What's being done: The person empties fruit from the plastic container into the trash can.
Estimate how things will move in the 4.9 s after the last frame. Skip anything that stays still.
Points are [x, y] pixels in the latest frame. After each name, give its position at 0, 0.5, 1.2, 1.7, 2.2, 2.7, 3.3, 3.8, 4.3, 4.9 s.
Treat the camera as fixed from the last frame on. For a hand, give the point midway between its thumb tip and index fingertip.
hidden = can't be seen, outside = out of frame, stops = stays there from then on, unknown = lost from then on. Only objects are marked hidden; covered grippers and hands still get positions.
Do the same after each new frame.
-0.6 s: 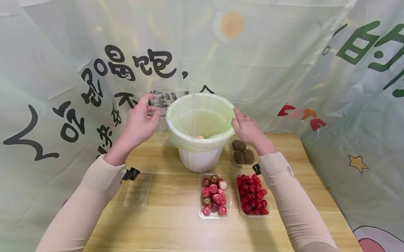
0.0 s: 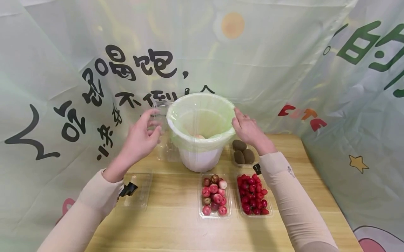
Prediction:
clear plastic container: [176, 131] [177, 147] [172, 168] [173, 181] [174, 190] [174, 195] stops
left hand: [164, 120] [164, 134] [162, 155] [165, 167] [167, 178] [167, 184] [166, 186] [166, 187] [165, 185] [176, 179]

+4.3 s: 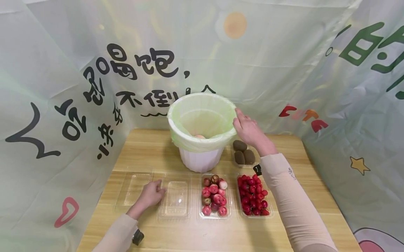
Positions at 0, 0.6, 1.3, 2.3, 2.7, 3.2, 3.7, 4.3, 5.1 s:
clear plastic fruit container: [215, 197] [215, 197] [215, 197] [215, 196] [215, 196] [214, 195] [212, 194] [210, 186] [210, 180]
bunch of small red plums: [215, 196] [215, 196] [215, 196] [215, 195] [215, 195] [214, 194] [212, 193] [210, 185] [210, 179]
left hand: [165, 185] [177, 179] [200, 187] [205, 191] [206, 193] [204, 190] [202, 188] [198, 179] [196, 170]

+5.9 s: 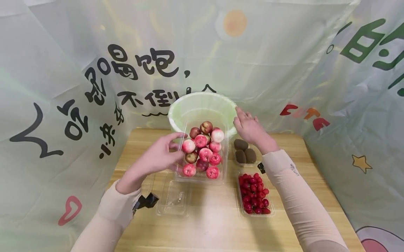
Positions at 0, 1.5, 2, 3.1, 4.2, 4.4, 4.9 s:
clear plastic fruit container: [203, 150] [200, 114] [201, 106] [198, 98] [199, 95] stops
bunch of small red plums: [203, 150] [199, 113] [199, 105] [197, 100] [199, 94] stops
left hand: [189, 146] [188, 111] [188, 106] [185, 98] [187, 91] stops

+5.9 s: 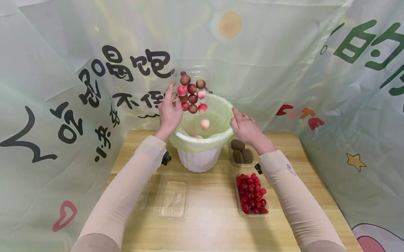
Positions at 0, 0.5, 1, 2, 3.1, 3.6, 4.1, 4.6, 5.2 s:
clear plastic fruit container: [193, 91] [194, 91] [195, 91] [195, 92] [198, 98] [201, 105] [204, 109] [205, 116] [209, 128]
bunch of small red plums: [193, 96] [195, 106] [195, 109] [197, 137] hidden hidden hidden hidden hidden
left hand: [179, 90] [181, 89] [181, 88] [181, 88] [185, 92] [187, 99] [189, 103] [190, 110] [192, 122]

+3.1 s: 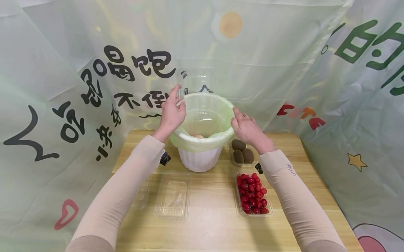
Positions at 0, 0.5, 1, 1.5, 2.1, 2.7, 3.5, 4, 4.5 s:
clear plastic fruit container: [199, 97] [202, 104] [204, 108] [206, 115] [210, 127] [210, 148] [213, 176] [214, 190] [213, 197]
left hand: [186, 92] [188, 98] [190, 103] [191, 110] [192, 121] [194, 141] [197, 166] [200, 181] [202, 190]

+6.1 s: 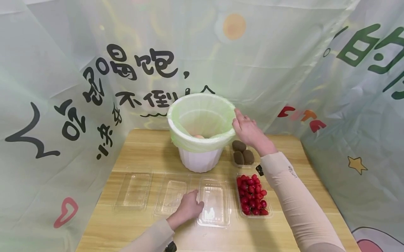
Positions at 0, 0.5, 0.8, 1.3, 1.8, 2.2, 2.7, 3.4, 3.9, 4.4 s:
left hand: [202, 197] [199, 188] [181, 158] [168, 106] [181, 103] stops
right hand: [239, 113] [239, 112] [239, 111] [252, 123] [263, 150] [267, 168] [268, 187] [267, 187] [265, 188] [265, 190]

